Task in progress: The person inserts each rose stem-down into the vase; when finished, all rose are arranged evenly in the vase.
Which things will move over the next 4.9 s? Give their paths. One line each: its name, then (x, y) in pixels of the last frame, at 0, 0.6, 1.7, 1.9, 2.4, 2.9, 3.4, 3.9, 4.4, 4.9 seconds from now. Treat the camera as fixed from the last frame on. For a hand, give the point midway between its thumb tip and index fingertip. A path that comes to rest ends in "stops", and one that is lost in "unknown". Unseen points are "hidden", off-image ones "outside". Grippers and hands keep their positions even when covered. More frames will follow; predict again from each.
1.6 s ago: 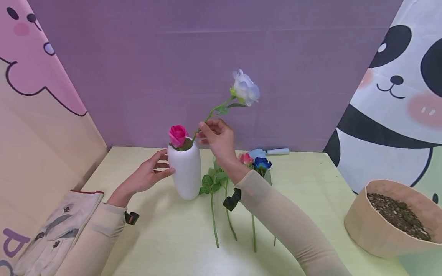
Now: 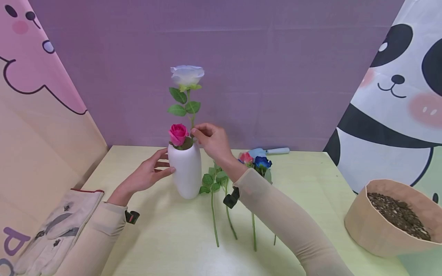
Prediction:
pale lavender-white rose: (188, 103) (174, 114) stops
right hand: (201, 131) (197, 137) (207, 137) (213, 139) (229, 145) (244, 156) (259, 167) (270, 175) (273, 188) (277, 197)

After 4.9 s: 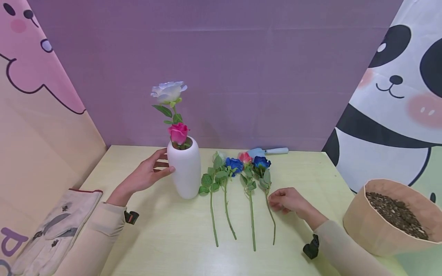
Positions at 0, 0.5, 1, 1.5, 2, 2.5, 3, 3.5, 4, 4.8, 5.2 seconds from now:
dark blue rose with thin stem: (264, 180) (264, 180) (263, 179) (264, 175) (264, 168) (268, 157) (276, 149) (279, 141) (277, 135) (272, 122) (270, 115)
right hand: (276, 197) (273, 197) (273, 196) (273, 190) (272, 183) (273, 174) (271, 164) (269, 153) (266, 146) (257, 133) (253, 127)

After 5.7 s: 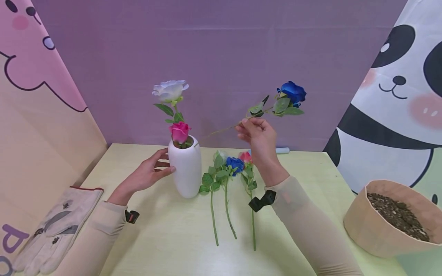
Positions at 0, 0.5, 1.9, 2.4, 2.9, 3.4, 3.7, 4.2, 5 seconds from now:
dark blue rose with thin stem: (271, 109) (259, 104) (217, 111) (213, 111) (202, 115) (196, 118) stops
right hand: (253, 121) (241, 121) (212, 128) (210, 127) (204, 131) (202, 132) (203, 133) (205, 137) (231, 147)

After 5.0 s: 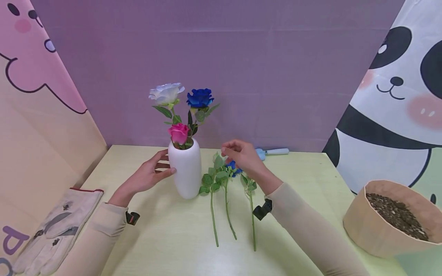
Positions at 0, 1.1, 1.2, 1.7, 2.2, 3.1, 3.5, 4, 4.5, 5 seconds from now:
coral pink rose: (249, 185) (249, 185) (249, 185) (249, 185) (249, 185) (249, 182) (251, 175) (254, 165) (260, 153) (265, 140)
right hand: (230, 148) (258, 171) (259, 173) (263, 184) (262, 193) (257, 192) (258, 185) (260, 175) (262, 163) (261, 151)

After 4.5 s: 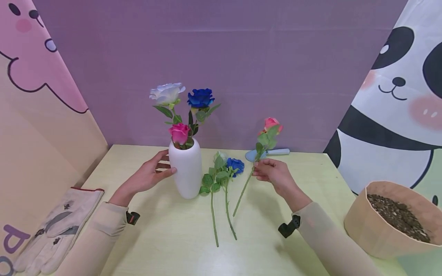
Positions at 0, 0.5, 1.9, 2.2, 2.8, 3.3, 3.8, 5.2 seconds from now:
coral pink rose: (260, 153) (265, 141) (266, 116) (266, 114) (247, 110) (228, 112) (216, 113) (202, 115)
right hand: (262, 163) (262, 151) (257, 124) (255, 121) (238, 121) (222, 126) (212, 130) (205, 133)

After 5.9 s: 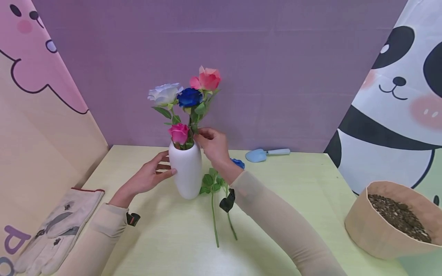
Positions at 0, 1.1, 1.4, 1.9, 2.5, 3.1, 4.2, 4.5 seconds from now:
blue rose with green stem: (227, 187) (227, 187) (227, 187) (227, 187) (227, 187) (227, 185) (230, 180) (231, 174)
right hand: (204, 134) (216, 141) (224, 150) (232, 166) (237, 179) (236, 189) (238, 181) (239, 175)

